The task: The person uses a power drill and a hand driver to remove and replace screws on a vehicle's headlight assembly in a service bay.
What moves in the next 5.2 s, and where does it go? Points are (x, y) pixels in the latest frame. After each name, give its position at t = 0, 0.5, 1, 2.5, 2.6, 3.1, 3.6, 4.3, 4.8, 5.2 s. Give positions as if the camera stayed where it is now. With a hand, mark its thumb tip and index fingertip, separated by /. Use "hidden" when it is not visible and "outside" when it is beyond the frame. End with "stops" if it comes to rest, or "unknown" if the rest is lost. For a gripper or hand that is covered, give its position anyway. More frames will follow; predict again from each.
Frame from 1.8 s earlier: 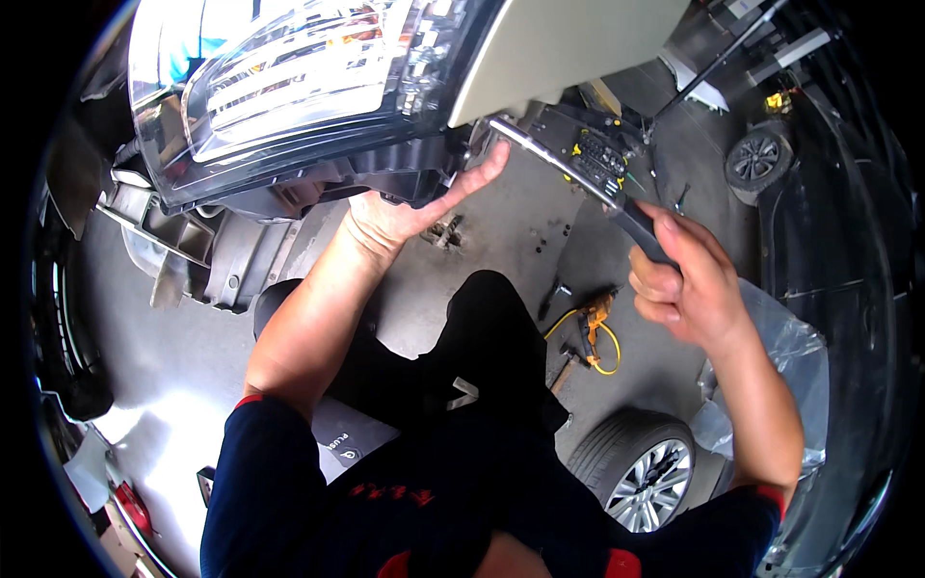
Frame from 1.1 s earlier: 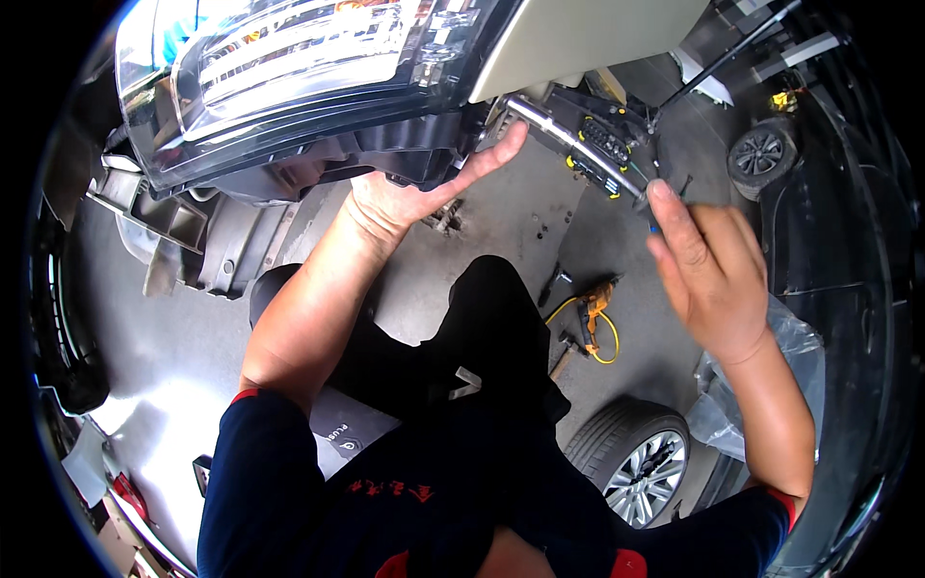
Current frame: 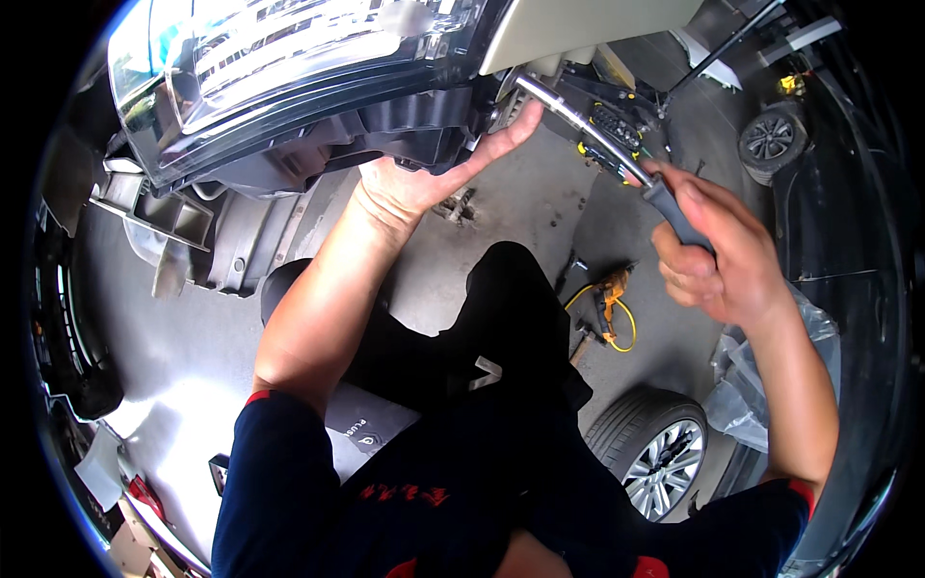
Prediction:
ratchet wrench with extension and socket: (642, 176) (639, 173) (635, 179) (634, 173) (634, 165) (632, 162) (634, 173) (626, 173) (629, 173) (622, 163)
left hand: (420, 74)/(496, 60) (421, 75)/(492, 59) (406, 70)/(476, 44) (407, 71)/(481, 46) (410, 74)/(481, 51) (396, 72)/(479, 50) (396, 72)/(465, 55) (407, 78)/(469, 49) (393, 79)/(464, 45) (401, 91)/(464, 56)
right hand: (689, 186)/(639, 169) (668, 195)/(649, 132) (673, 183)/(623, 185) (672, 163)/(619, 187) (663, 174)/(645, 149) (657, 181)/(642, 151) (648, 189)/(635, 164) (643, 195)/(631, 173) (630, 204)/(639, 154) (630, 195)/(645, 150)

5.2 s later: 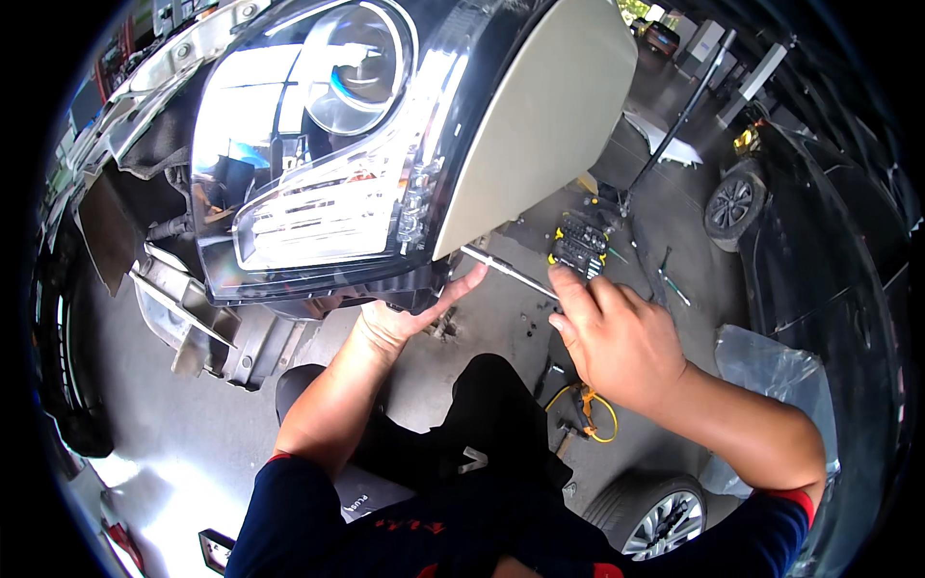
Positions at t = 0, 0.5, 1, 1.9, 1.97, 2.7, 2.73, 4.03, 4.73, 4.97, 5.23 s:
ratchet wrench with extension and socket: (551, 295) (551, 308) (559, 288) (535, 312) (535, 311) (504, 393) (500, 401) (510, 407) stops
left hand: (394, 242)/(438, 216) (388, 234)/(435, 213) (427, 250)/(442, 240) (369, 228)/(387, 227) (371, 225)/(405, 222) (423, 339)/(437, 343) (424, 356)/(438, 358) (521, 18)/outside (653, 111)/(644, 91) (627, 121)/(625, 110) (607, 122)/(621, 110)
right hand: (558, 318)/(569, 281) (547, 319)/(555, 343) (568, 335)/(559, 287) (548, 321)/(524, 335) (550, 319)/(527, 335) (505, 412)/(506, 412) (498, 417)/(500, 417) (549, 61)/(617, 90) (531, 139)/(573, 133) (596, 139)/(571, 135) (584, 153)/(547, 140)

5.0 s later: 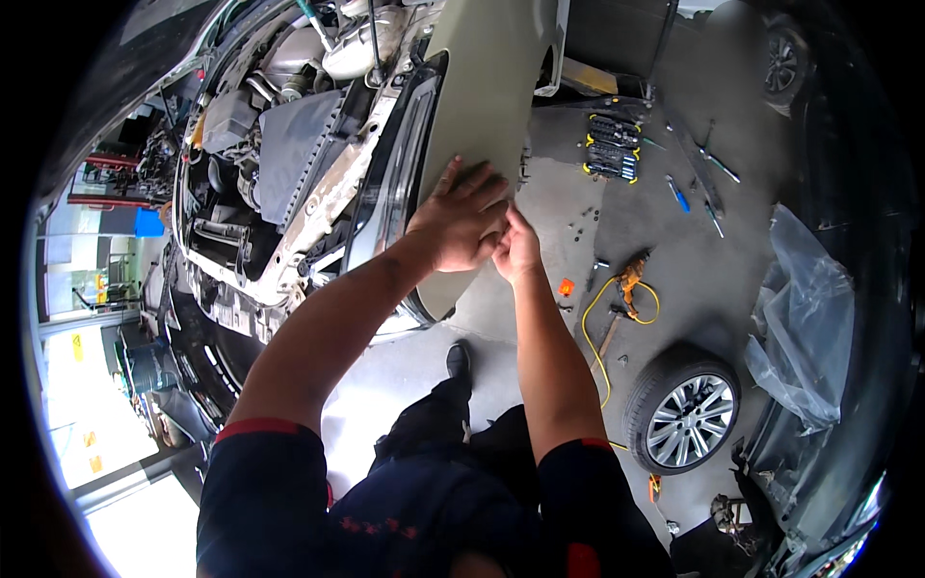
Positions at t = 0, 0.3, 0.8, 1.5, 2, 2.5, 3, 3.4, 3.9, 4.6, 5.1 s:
left hand: (493, 238)/(504, 203) (488, 231)/(505, 196) (486, 237)/(504, 201) (473, 240)/(495, 203) unknown
right hand: (507, 202)/(495, 195) (511, 198)/(488, 192) (515, 210)/(488, 209) (490, 219)/(459, 231) (468, 251)/(462, 253) (455, 261)/(448, 257) (457, 265)/(453, 263) (457, 264)/(454, 263) (469, 262)/(464, 255) (457, 273)/(459, 271) (453, 277)/(456, 275)

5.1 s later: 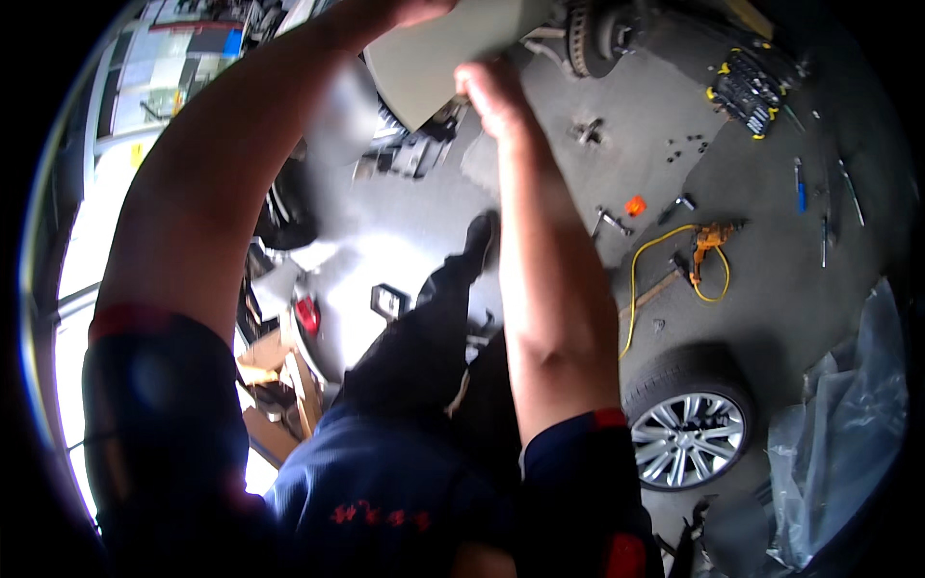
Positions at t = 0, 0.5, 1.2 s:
left hand: outside outside (489, 76)/(484, 84)
right hand: (463, 84)/(469, 84) (516, 89)/(516, 84) (558, 79)/(554, 69)

